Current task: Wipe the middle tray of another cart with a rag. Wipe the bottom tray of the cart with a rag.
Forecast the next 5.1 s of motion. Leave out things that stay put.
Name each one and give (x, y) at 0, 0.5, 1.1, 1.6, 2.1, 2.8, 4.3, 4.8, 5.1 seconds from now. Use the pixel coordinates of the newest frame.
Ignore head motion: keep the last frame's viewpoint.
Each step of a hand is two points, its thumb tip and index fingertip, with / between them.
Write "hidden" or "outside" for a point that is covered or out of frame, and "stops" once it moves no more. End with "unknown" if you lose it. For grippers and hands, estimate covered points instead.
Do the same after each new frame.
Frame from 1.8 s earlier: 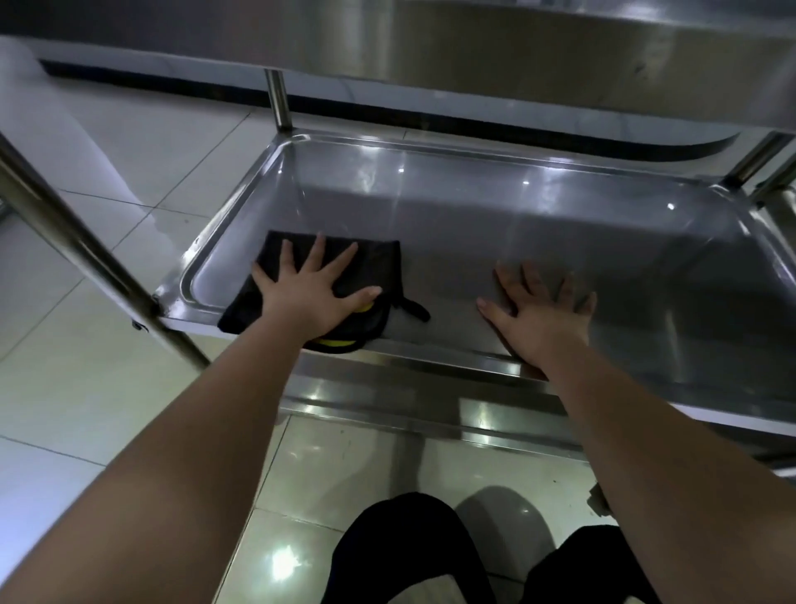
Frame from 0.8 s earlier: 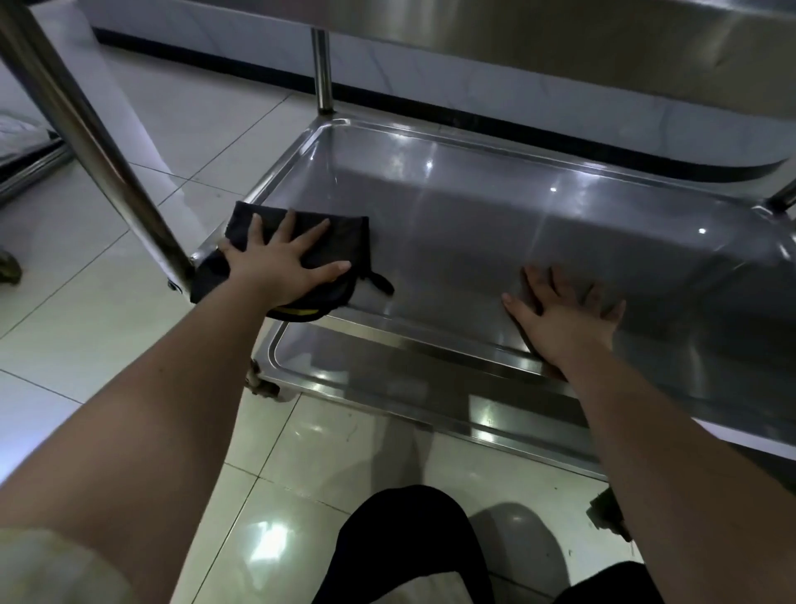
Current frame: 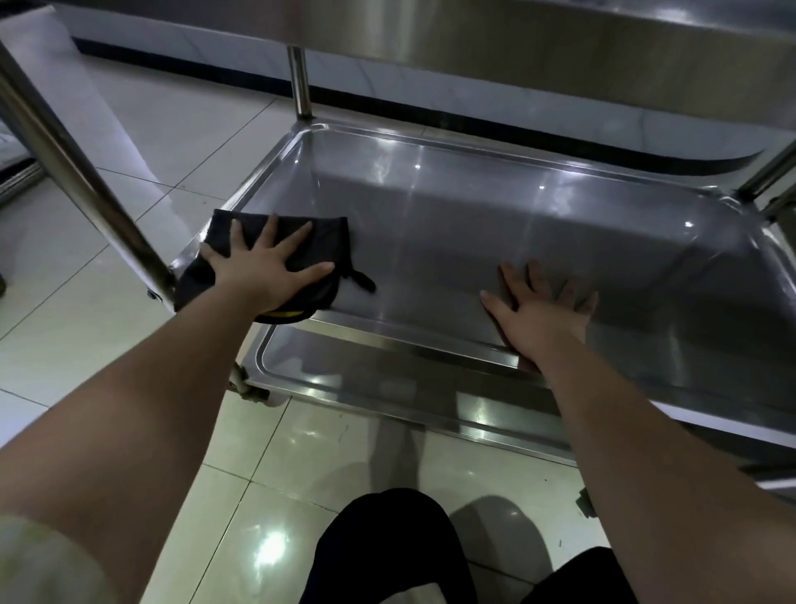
dark gray and yellow rag: (269, 264) (519, 324) (513, 326) (705, 370) (719, 493) (599, 448) (609, 378) (621, 441) (622, 442)
left hand: (331, 266)/(307, 225) (583, 339)/(560, 284) (498, 276)/(490, 265) (690, 344)/(665, 323) (722, 482)/(689, 451) (559, 401)/(578, 384) (535, 391)/(539, 364) (535, 391)/(538, 365) (477, 387)/(481, 362)
right hand: (485, 293)/(507, 262) (600, 279)/(595, 260) (549, 278)/(551, 262) (747, 381)/(749, 363) (793, 518)/(770, 490) (608, 431)/(604, 404) (579, 361)/(589, 341) (590, 423)/(601, 399) (585, 422)/(598, 399)

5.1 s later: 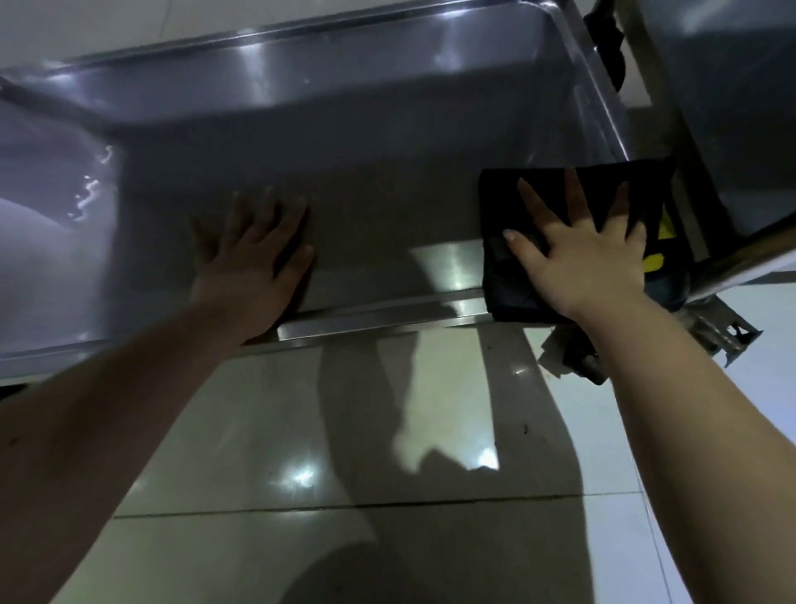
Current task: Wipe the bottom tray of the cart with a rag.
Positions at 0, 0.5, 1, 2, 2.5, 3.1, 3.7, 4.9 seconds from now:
dark gray and yellow rag: (582, 242) (418, 168) (424, 263) (387, 266) (233, 285) (214, 252) (206, 212) (84, 265)
left hand: (305, 247)/(299, 198) (299, 246)/(295, 198) (296, 252)/(289, 204) (386, 252)/(399, 190) (278, 297)/(254, 230) (258, 269)/(248, 207) (278, 191)/(249, 142) (147, 242)/(116, 188)
right hand: (508, 234)/(525, 183) (348, 167)/(362, 122) (355, 262)/(359, 207) (450, 202)/(472, 178) (330, 251)/(344, 206) (330, 250)/(342, 202) (327, 253)/(340, 200) (215, 259)/(210, 216)

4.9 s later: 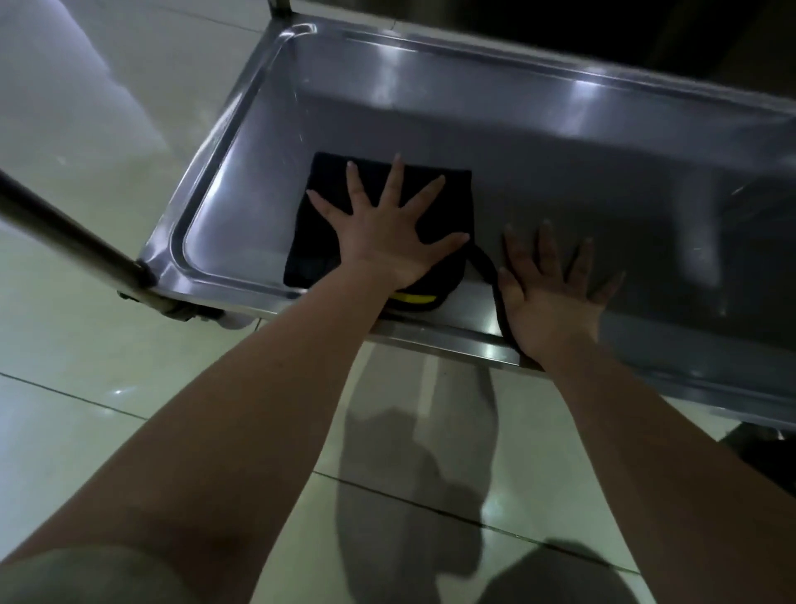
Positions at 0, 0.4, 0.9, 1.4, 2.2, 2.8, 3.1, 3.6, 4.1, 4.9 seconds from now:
dark gray and yellow rag: (383, 230) (385, 232) (241, 245) (406, 216) (285, 266) (586, 326) (688, 343) outside outside hidden
left hand: (464, 235)/(439, 172) (468, 249)/(445, 183) (326, 251)/(304, 187) (478, 239)/(469, 177) (369, 283)/(343, 211) (684, 357)/(652, 276) outside/(760, 288) outside outside unknown
right hand: (505, 269)/(510, 228) (505, 263)/(514, 222) (503, 267)/(513, 224) (507, 269)/(516, 227) (515, 286)/(520, 240) outside outside outside outside unknown

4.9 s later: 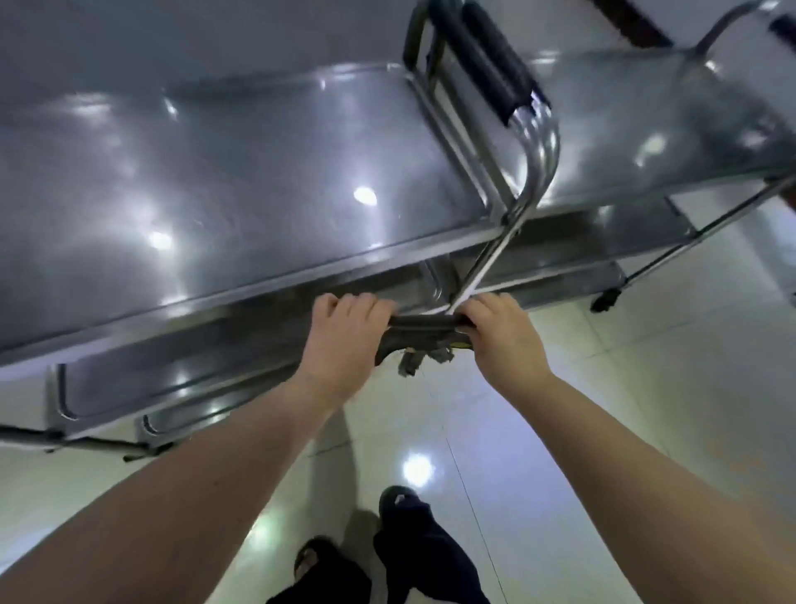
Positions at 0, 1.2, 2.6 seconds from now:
dark gray and yellow rag: (423, 334) hidden outside

